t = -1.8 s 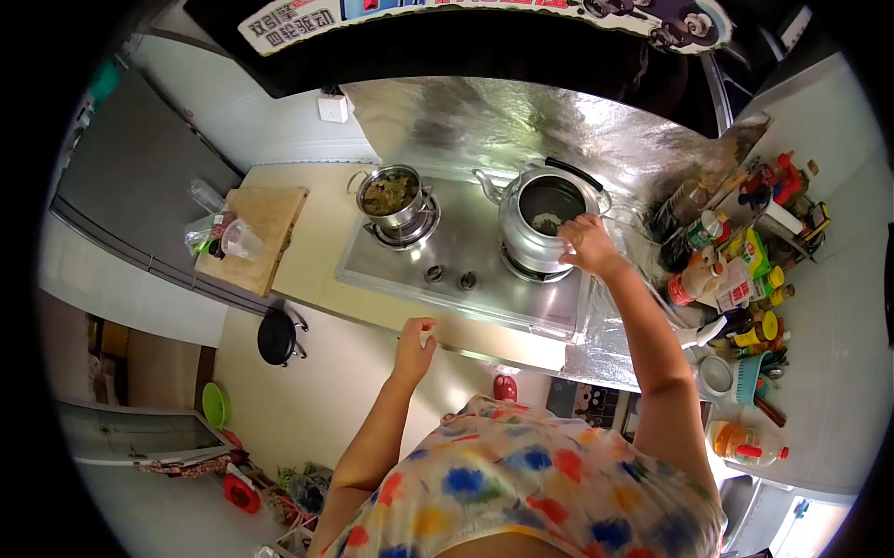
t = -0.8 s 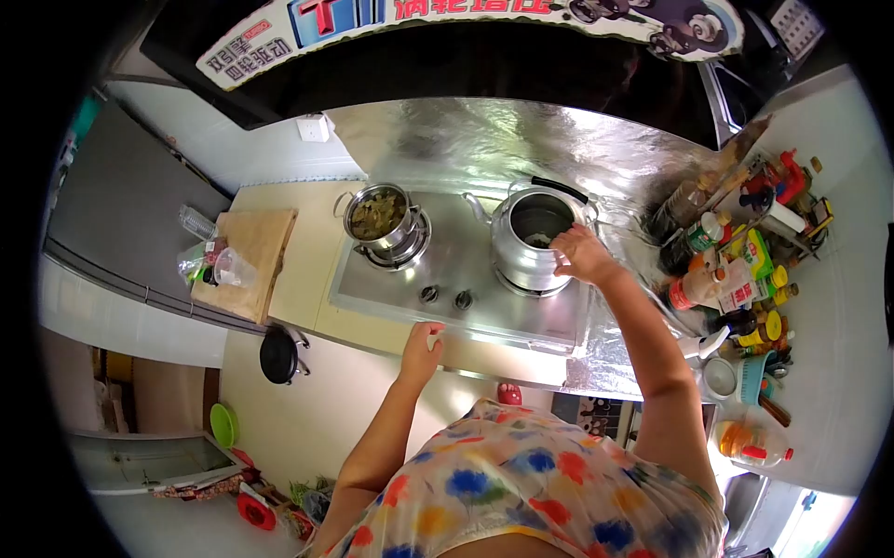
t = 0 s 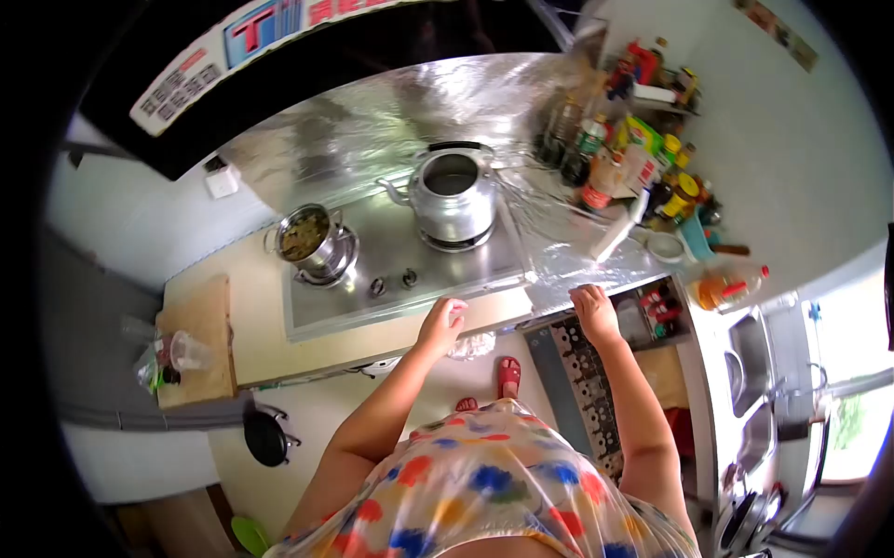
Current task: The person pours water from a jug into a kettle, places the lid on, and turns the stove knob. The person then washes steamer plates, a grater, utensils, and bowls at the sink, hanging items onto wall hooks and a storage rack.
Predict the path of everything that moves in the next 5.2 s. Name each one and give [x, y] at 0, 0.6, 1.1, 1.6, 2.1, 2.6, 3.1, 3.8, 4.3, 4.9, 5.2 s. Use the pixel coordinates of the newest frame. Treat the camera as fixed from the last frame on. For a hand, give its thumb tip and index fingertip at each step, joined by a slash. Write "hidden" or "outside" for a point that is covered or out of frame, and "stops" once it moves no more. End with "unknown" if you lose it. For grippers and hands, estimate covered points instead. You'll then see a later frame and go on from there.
left hand: [461, 320]/[462, 307] [658, 380]/[654, 380] [708, 471]/[706, 469] [705, 529]/[704, 526] [673, 540]/[674, 539] [666, 536]/[666, 535] [662, 536]/[663, 534] [635, 554]/[634, 551] [612, 554]/[611, 551] outside outside
right hand: [575, 299]/[573, 295] [708, 435]/[699, 445] [718, 517]/[706, 522] outside [659, 553]/[665, 557] [656, 541]/[663, 539] [660, 540]/[667, 539] outside outside outside outside

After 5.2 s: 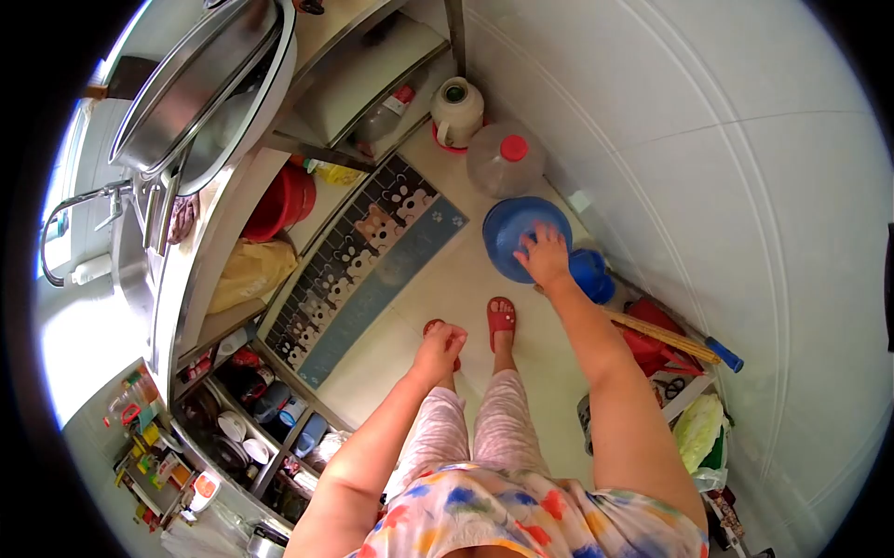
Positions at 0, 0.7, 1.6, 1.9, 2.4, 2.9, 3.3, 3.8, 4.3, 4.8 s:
large blue water jug: [525, 237] [525, 237] [513, 242] [491, 259] [474, 268] [459, 275] [415, 317] [296, 462] [255, 554] outside
left hand: [463, 340]/[461, 336] [452, 326]/[452, 323] [504, 273]/[489, 263] [465, 289]/[456, 291] [429, 299]/[418, 296] [396, 308]/[395, 308] [343, 372]/[340, 361] [270, 544]/[252, 532] outside outside
right hand: [520, 254]/[529, 232] [513, 174]/[520, 154] [520, 247]/[516, 256] [476, 282]/[470, 292] [510, 243]/[526, 230] [498, 229]/[508, 238] [462, 266]/[469, 275] [298, 417]/[323, 402] [204, 546]/[220, 537] outside

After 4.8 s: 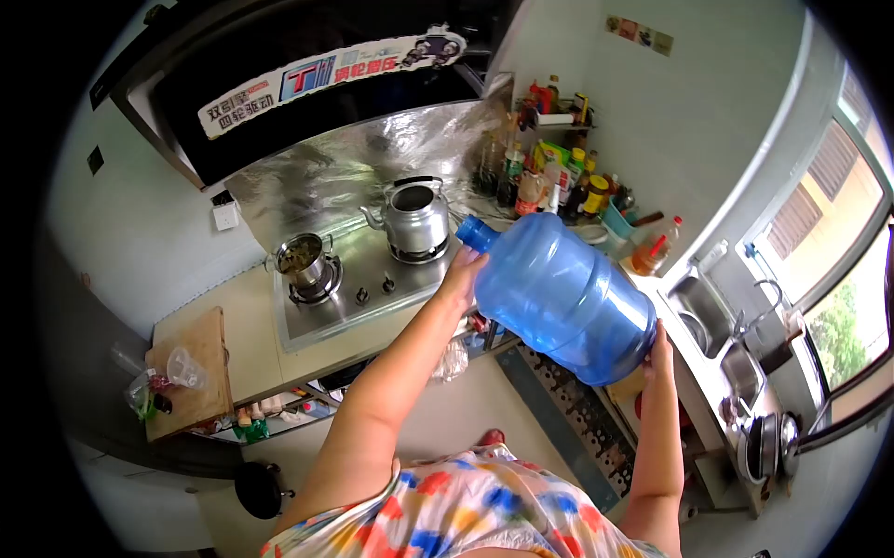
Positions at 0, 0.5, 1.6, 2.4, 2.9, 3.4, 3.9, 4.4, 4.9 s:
large blue water jug: [562, 297] [514, 223] [495, 196] [494, 189] [487, 182] [490, 183] [492, 182] [488, 176] [483, 167]
left hand: [490, 253]/[491, 236] [448, 198]/[452, 196] [437, 200]/[446, 200] [429, 190]/[446, 193] [427, 186]/[446, 189] [429, 174]/[453, 183] [437, 173]/[457, 182] [442, 167]/[459, 174] unknown
right hand: [661, 319]/[644, 330] [607, 228]/[598, 236] [572, 165]/[572, 173] [570, 154]/[571, 161] [536, 144]/[549, 151] [546, 143]/[560, 151] [547, 140]/[567, 143] [544, 131]/[559, 134] [535, 121]/[548, 122]

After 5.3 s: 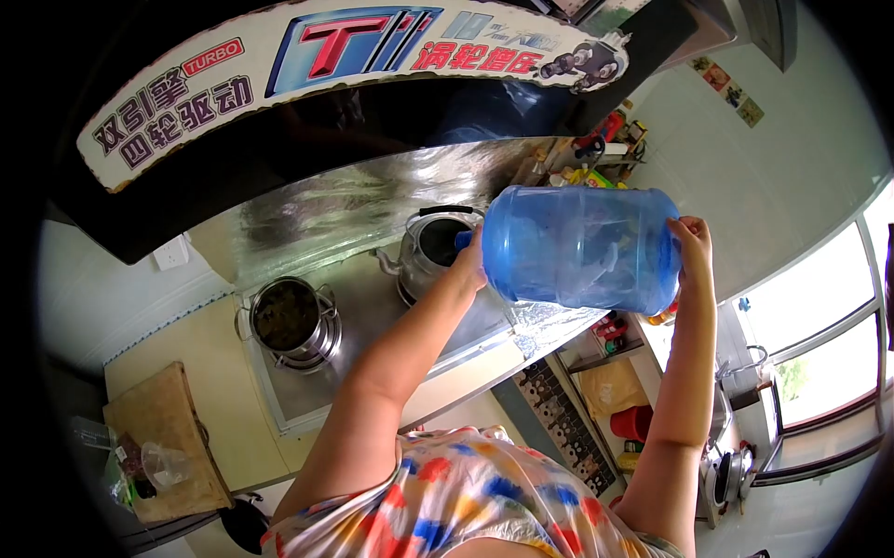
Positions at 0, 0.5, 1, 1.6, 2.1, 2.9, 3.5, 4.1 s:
large blue water jug: [580, 248] [574, 239] [568, 232] [566, 225] [556, 214] [547, 202] [540, 201] [529, 194]
left hand: [486, 222]/[512, 228] [474, 222]/[506, 226] [471, 226]/[502, 229] [463, 232]/[487, 237] [456, 217]/[481, 238] [457, 234]/[478, 238] [450, 237]/[474, 239] [443, 235]/[469, 240]
right hand: [670, 219]/[680, 222] [663, 202]/[673, 203] [653, 189]/[665, 189] [649, 177]/[662, 176] [633, 170]/[650, 166] [621, 159]/[638, 154] [602, 153]/[620, 140] [578, 142]/[596, 124]

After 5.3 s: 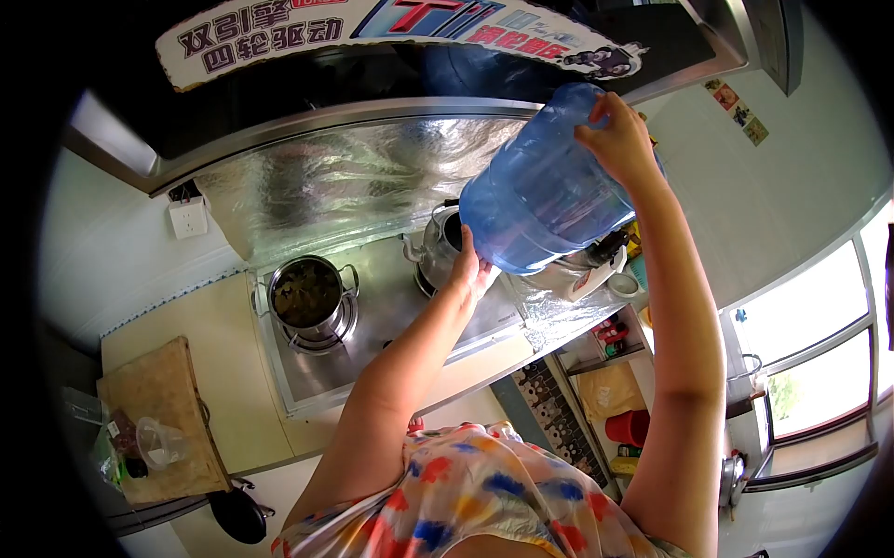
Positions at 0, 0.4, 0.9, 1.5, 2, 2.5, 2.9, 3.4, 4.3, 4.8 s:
large blue water jug: [550, 184] [549, 185] [559, 179] [560, 179] [591, 210] [676, 367] [687, 475] [701, 511] [683, 518] [686, 513]
left hand: [462, 225]/[487, 229] [461, 223]/[488, 228] [469, 217]/[489, 221] [470, 214]/[488, 219] [495, 226]/[503, 226] [623, 318]/[617, 316] [655, 418]/[649, 427] [701, 458]/[686, 471] [691, 503]/[691, 493] [686, 513]/[689, 500]
right hand: [583, 132]/[600, 119] [580, 128]/[597, 117] [602, 127]/[623, 121] [612, 131]/[632, 126] [674, 212]/[690, 215] [707, 413]/[722, 410] [696, 516]/[711, 515] [688, 550]/[702, 553] [673, 556]/outside [709, 523]/[711, 523]

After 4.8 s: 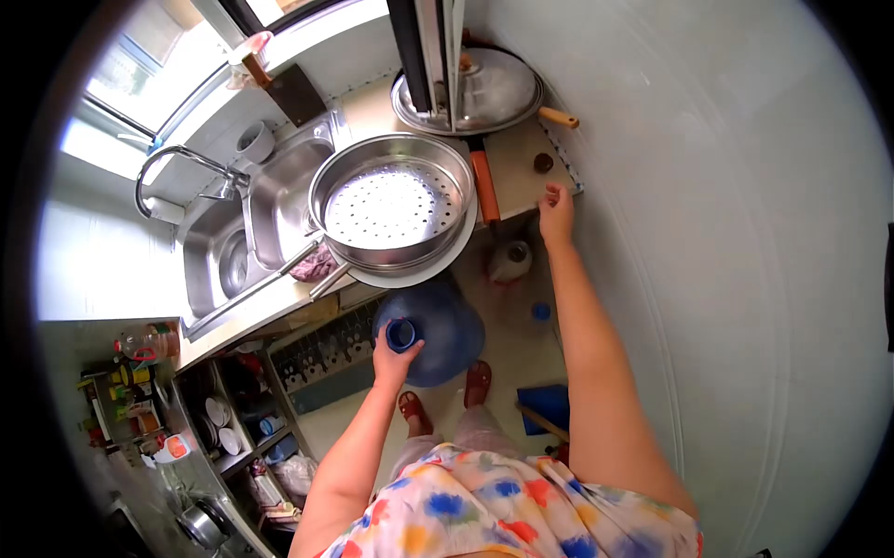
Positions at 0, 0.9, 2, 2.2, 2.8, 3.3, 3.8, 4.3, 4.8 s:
large blue water jug: [429, 332] [465, 326] [484, 370] [494, 376] [511, 384] [532, 393] [536, 385] [545, 367] [526, 378]
small blue jug cap: [541, 311] [541, 310] [510, 372] [520, 380] [532, 393] [544, 400] [546, 390] hidden hidden
left hand: [421, 344]/[395, 323] [468, 341]/[457, 317] [504, 381]/[510, 360] [512, 388]/[520, 369] [524, 399]/[536, 377] [540, 407]/[559, 374] [538, 401]/[551, 374] [493, 394]/[492, 380] [425, 405]/[428, 390]
right hand: [542, 198]/[549, 188] [536, 317]/[546, 299] [505, 380]/[521, 360] [515, 392]/[531, 370] [529, 410]/[543, 381] [545, 417]/[553, 390] [543, 400]/[556, 384] [547, 371]/[566, 375] [527, 362]/[524, 373]

